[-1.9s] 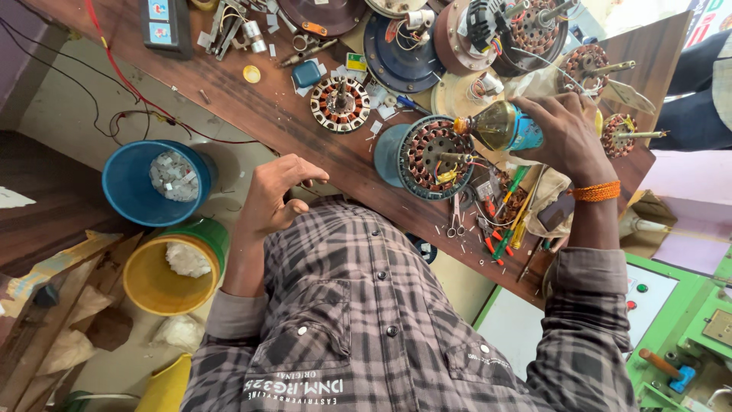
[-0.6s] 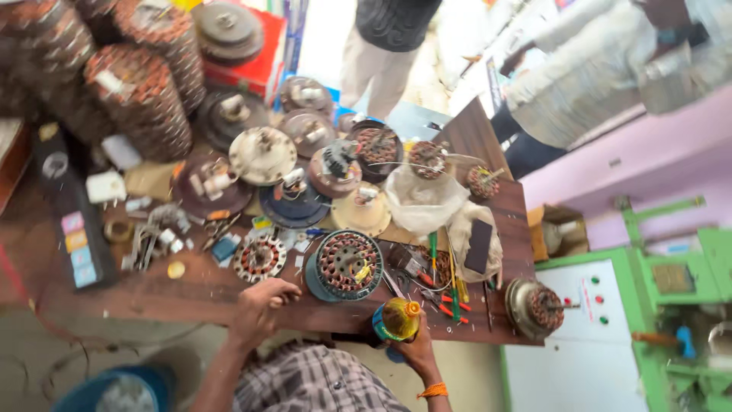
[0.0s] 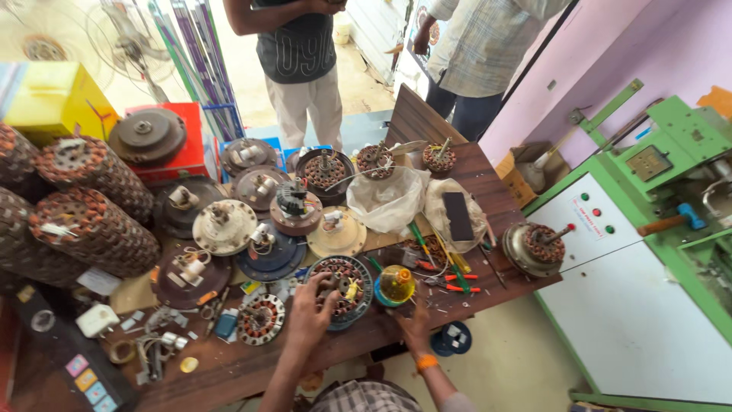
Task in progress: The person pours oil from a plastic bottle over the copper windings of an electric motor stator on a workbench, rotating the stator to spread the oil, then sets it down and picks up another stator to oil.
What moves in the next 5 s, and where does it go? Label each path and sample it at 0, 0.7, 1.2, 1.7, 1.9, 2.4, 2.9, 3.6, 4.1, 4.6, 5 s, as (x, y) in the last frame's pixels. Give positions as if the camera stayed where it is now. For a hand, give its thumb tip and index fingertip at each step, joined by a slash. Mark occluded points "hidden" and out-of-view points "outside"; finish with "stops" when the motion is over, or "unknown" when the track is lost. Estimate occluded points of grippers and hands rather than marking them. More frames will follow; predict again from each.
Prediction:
large copper-wound stator: (341, 286) (362, 293) (392, 329) (396, 305) (402, 282) (350, 278) (340, 281) (341, 275) stops
blue plastic spool stand: (350, 311) (350, 311) (350, 311) (350, 311) (350, 311) (350, 311) (350, 311) (333, 294) (349, 288) stops
left hand: (336, 293)/(328, 274) (352, 285)/(350, 276) (386, 318)/(381, 297) (386, 323)/(382, 301) (356, 330)/(342, 302) outside/(189, 402) (251, 352)/(255, 345) (314, 276)/(312, 264) (370, 307)/(349, 247) (360, 304)/(340, 249) (332, 273)/(324, 254)
right hand: (385, 304)/(417, 272) (419, 294)/(392, 283) (428, 313)/(388, 304) (463, 304)/(408, 288) (431, 294)/(410, 258) (352, 310)/(347, 250) (359, 308)/(367, 252) (417, 329)/(412, 322) (425, 312)/(431, 286) (427, 307)/(423, 297) (422, 307)/(418, 301)

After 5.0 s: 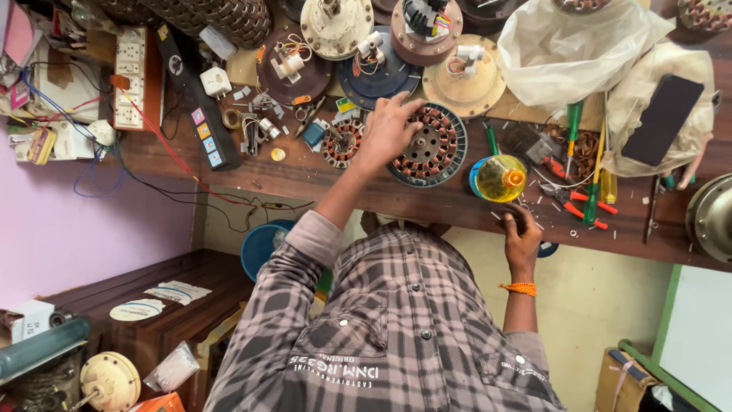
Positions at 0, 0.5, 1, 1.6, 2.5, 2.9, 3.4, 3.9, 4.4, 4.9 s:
plastic oil bottle with blue label: (496, 179) (496, 179) (496, 179) (496, 179) (496, 179) (496, 179) (496, 179) (496, 180) (505, 164) (504, 217)
left hand: (421, 126)/(422, 100) (423, 123)/(418, 107) (417, 120)/(461, 91) (425, 125)/(479, 106) (434, 132)/(460, 126) (437, 152)/(472, 170) (460, 157)/(479, 166) (377, 124)/(356, 75) (384, 187)/(385, 174) (439, 251)/(456, 192)
right hand: (507, 209)/(507, 199) (505, 211)/(504, 202) (508, 212)/(507, 202) (508, 212)/(507, 202) (506, 226)/(507, 215) (507, 229)/(506, 221) (508, 225)/(505, 217) (459, 184)/(550, 165) (479, 159)/(551, 141) (516, 229)/(521, 185)

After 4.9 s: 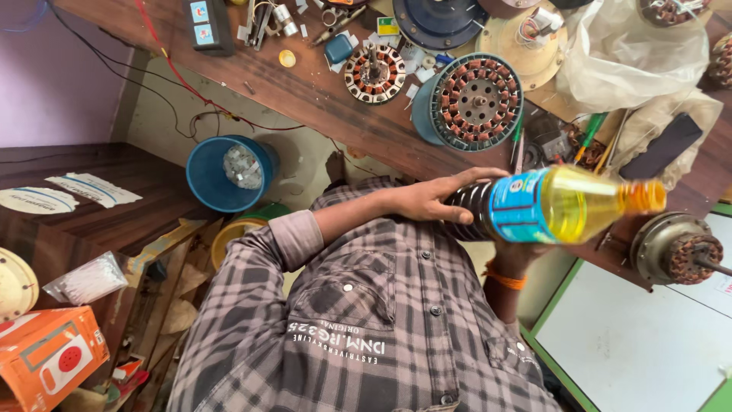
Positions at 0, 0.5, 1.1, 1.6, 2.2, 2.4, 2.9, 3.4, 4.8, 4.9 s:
plastic oil bottle with blue label: (538, 206) (543, 217) (564, 261) (592, 255) (603, 209) (606, 151) (595, 81) (577, 69) (597, 131) (597, 136)
large copper-wound stator: (479, 101) (479, 101) (484, 104) (480, 117) stops
blue plastic spool stand: (440, 109) (440, 109) (445, 114) (443, 125) stops
left hand: (474, 225)/(504, 169) (437, 125)/(450, 114) (475, 60)/(488, 54) (478, 87)/(517, 46) (488, 87)/(526, 39) (439, 91)/(442, 40) (367, 148)/(348, 111) (341, 134)/(313, 97) (346, 129)/(318, 91) (347, 128)/(319, 90)
right hand: (549, 221)/(552, 178) (515, 234)/(555, 179) (562, 268)/(573, 222) (564, 274)/(620, 244) (561, 213)/(637, 198) (557, 170)/(650, 132) (576, 120)/(596, 45) (563, 107)/(563, 31) (578, 161)/(604, 96) (579, 169)/(602, 102)

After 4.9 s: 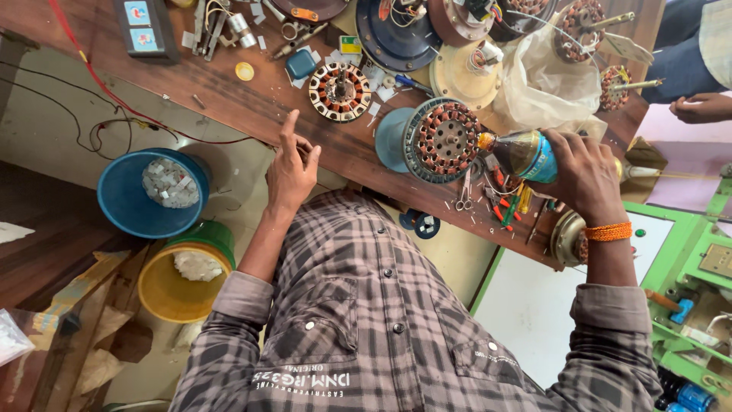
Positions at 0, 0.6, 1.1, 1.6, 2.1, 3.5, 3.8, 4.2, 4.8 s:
plastic oil bottle with blue label: (541, 157) (527, 179) (513, 186) (515, 193) (528, 180) (542, 112) (535, 101) (522, 95) (536, 122)
left hand: (319, 149)/(291, 111) (321, 149)/(294, 109) (318, 148)/(293, 109) (313, 149)/(288, 107) (322, 151)/(297, 108) (335, 148)/(303, 112) stops
right hand: (529, 184)/(546, 129) (520, 209)/(532, 154) (507, 215)/(517, 161) (502, 218)/(521, 166) (511, 205)/(534, 155) (536, 141)/(541, 84) (529, 131)/(531, 74) (520, 129)/(514, 64) (532, 155)/(536, 93)

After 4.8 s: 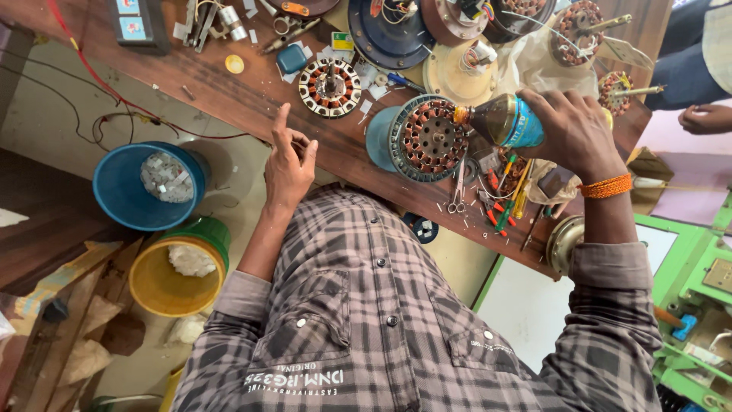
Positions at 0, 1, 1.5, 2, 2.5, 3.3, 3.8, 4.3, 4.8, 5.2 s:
plastic oil bottle with blue label: (522, 121) (500, 186) (482, 198) (466, 189) (482, 188) (512, 158) (510, 133) (499, 118) (486, 141) (420, 222)
large copper-wound stator: (433, 137) (433, 137) (433, 137) (433, 137) (433, 137) (433, 137) (433, 137) (433, 137) (433, 137) (386, 135)
blue plastic spool stand: (393, 138) (393, 138) (393, 138) (393, 138) (393, 138) (393, 138) (393, 138) (393, 138) (393, 138) (353, 142)
left hand: (316, 143)/(282, 105) (305, 148)/(279, 103) (297, 144)/(273, 98) (285, 139)/(260, 92) (284, 137)/(257, 91) (298, 135)/(268, 89) (297, 135)/(265, 93) (298, 132)/(263, 92) (360, 95)/(352, 62) (398, 95)/(396, 109)
right hand: (517, 156)/(521, 92) (489, 214)/(510, 160) (473, 224)/(493, 173) (459, 223)/(478, 164) (475, 222)/(491, 162) (509, 192)/(521, 132) (504, 166)/(517, 106) (492, 152)/(502, 88) (479, 169)/(491, 112) (406, 228)/(439, 195)

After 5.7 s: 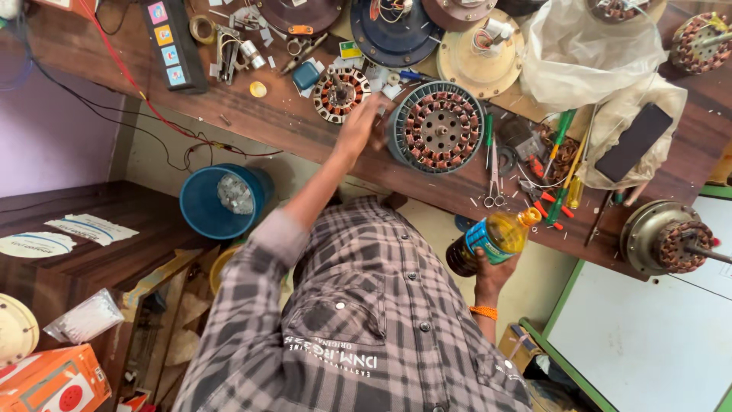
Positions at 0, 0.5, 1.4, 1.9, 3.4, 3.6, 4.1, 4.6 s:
plastic oil bottle with blue label: (486, 243) (521, 213) (579, 108) (586, 125) (587, 143) (580, 123) (587, 117) (583, 145)
left hand: (379, 89)/(396, 99) (402, 135)/(418, 144) (383, 151)/(380, 151) (373, 144)/(374, 144) (367, 137)/(371, 143) (368, 136)/(374, 140) (364, 139)/(368, 144) (363, 139)/(368, 144)
right hand: (476, 242)/(518, 221) (498, 220)/(547, 192) (575, 148)/(582, 72) (586, 164)/(590, 91) (574, 176)/(599, 110) (580, 159)/(591, 86) (590, 155)/(589, 82) (581, 182)/(583, 111)

